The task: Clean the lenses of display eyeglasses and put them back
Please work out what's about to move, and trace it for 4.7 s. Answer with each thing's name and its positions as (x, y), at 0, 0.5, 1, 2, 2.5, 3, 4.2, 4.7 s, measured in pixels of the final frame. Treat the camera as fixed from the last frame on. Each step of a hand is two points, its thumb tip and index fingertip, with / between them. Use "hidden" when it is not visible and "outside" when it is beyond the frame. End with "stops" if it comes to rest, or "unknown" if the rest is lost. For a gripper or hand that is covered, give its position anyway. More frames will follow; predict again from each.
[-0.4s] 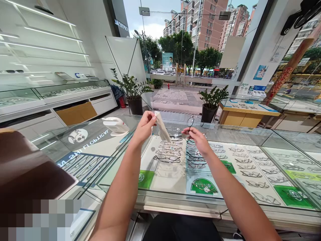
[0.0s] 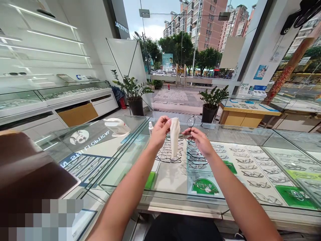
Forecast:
cream cleaning cloth: (175, 136) (177, 134) (181, 135) (180, 133) (189, 128) (189, 130) (187, 130) (187, 133)
black round-rimmed eyeglasses: (190, 127) (185, 129) (184, 130) stops
left hand: (172, 120)/(169, 121) (176, 123)/(172, 124) (183, 128)/(178, 125) (183, 130)/(182, 133) (181, 127)/(179, 127) (183, 129)/(180, 129) (182, 129)/(183, 132) (185, 130)/(182, 134)
right hand: (191, 132)/(186, 132) (185, 137)/(180, 139) (185, 136)/(181, 143) (184, 136)/(181, 143) (186, 135)/(182, 142) (185, 136)/(180, 142) (185, 137)/(180, 142) (183, 140)/(179, 144)

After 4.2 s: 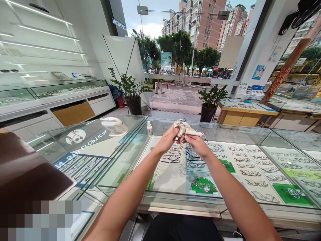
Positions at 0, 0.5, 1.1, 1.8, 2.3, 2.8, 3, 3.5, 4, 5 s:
cream cleaning cloth: (186, 130) (186, 133) (186, 132) (186, 134) (186, 136) (187, 139) (188, 140) (186, 137) (174, 128) (169, 135)
black round-rimmed eyeglasses: (181, 130) (181, 130) (180, 131) (193, 125) (189, 126) (188, 126) (188, 126) (187, 127) (197, 127) (182, 129)
left hand: (181, 128)/(182, 132) (184, 130)/(181, 133) (183, 129)/(181, 134) (187, 132)/(186, 138) (193, 140)/(191, 135) (186, 132)/(187, 136) (191, 138)/(190, 134) (182, 128)/(181, 137) (174, 123)/(168, 123) (185, 138)/(179, 119)
right hand: (184, 137)/(179, 142) (182, 140)/(177, 143) (183, 140)/(179, 143) (194, 129)/(189, 129) (190, 130)/(184, 129) (189, 131)/(185, 129) (188, 132)/(184, 130) (189, 131)/(186, 130) (202, 124)/(198, 123) (195, 131)/(192, 136)

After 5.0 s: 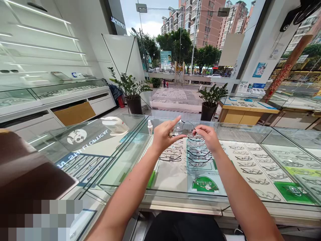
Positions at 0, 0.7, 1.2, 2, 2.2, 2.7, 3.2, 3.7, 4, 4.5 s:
cream cleaning cloth: (170, 134) (165, 131) (165, 127) (166, 129) (165, 131) (166, 132) (164, 135) (167, 131) stops
left hand: (186, 137)/(180, 117) (182, 130)/(175, 120) (181, 128)/(172, 118) (181, 127)/(171, 120) (181, 128)/(169, 120) (183, 128)/(171, 121) (182, 132)/(166, 120) (183, 127)/(173, 120) (181, 128)/(170, 119) (179, 127)/(168, 118)
right hand: (195, 130)/(193, 134) (192, 131)/(198, 119) (192, 130)/(197, 120) (193, 128)/(197, 119) (192, 129)/(196, 118) (195, 130)/(205, 120) (195, 132)/(206, 120) (194, 131)/(205, 119) (195, 130)/(203, 117) (202, 127)/(202, 117)

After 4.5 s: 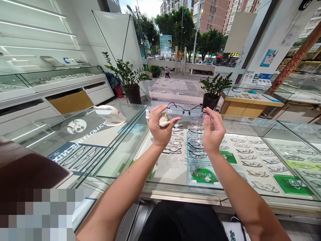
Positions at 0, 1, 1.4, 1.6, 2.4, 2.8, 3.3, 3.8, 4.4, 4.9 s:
cream cleaning cloth: (164, 120) (172, 121) (174, 122) (174, 123) (172, 119) (178, 125) (170, 111) hidden hidden (178, 108)
black round-rimmed eyeglasses: (186, 112) (188, 118) (187, 119) (187, 119) (191, 117) (189, 118) (178, 110) (176, 121) (176, 119) (183, 108)
left hand: (180, 118)/(168, 107) (186, 122)/(178, 109) (188, 125)/(184, 111) (188, 125)/(183, 111) (185, 120)/(181, 111) (193, 125)/(191, 125) (177, 114)/(175, 114) (172, 120)/(173, 118) (173, 117)/(173, 115) (180, 111)/(179, 111)
right hand: (207, 118)/(206, 107) (197, 120)/(195, 116) (197, 121)/(194, 122) (196, 121)/(194, 123) (197, 118)/(195, 120) (193, 123)/(189, 121) (204, 118)/(208, 130) (210, 115)/(216, 127) (206, 116)/(213, 128) (203, 118)/(210, 129)

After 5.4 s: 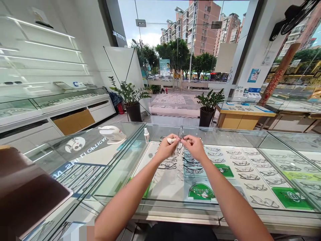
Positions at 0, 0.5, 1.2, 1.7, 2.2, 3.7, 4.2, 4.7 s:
cream cleaning cloth: (171, 141) (167, 141) (168, 142) (168, 142) (163, 139) hidden (132, 153) (132, 153)
black round-rimmed eyeglasses: (181, 135) (179, 136) (180, 137) (179, 139) (171, 136) (167, 141) stops
left hand: (181, 139)/(178, 141) (178, 139)/(177, 140) (179, 140)/(177, 142) (179, 140)/(177, 142) (173, 135)/(173, 137) (147, 138)/(145, 138) (153, 136)/(143, 134) (152, 132)/(151, 130)
right hand: (182, 140)/(183, 142) (185, 137)/(185, 139) (190, 136)/(189, 134) (185, 140)/(183, 137) (189, 142)/(189, 144) (181, 141)/(179, 138) (182, 141)/(179, 140) (183, 141)/(180, 141)

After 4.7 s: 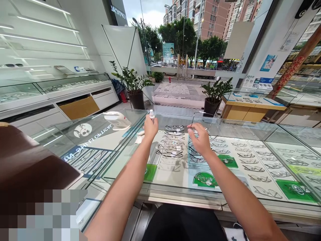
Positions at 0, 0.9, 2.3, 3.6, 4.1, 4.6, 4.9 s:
small white spray bottle: (152, 117) (178, 127) (176, 125) (148, 121) stops
cream cleaning cloth: (140, 137) (140, 137) (140, 137) (140, 137) (143, 137) (146, 138) (166, 130)
thin light-rimmed eyeglasses: (195, 127) (188, 126) (196, 122) stops
left hand: (157, 119)/(156, 118) (179, 121)/(180, 130) (180, 124)/(176, 128) (152, 126)/(147, 123) unknown
right hand: (191, 130)/(188, 129) (184, 133)/(182, 136) (191, 126)/(188, 127) stops

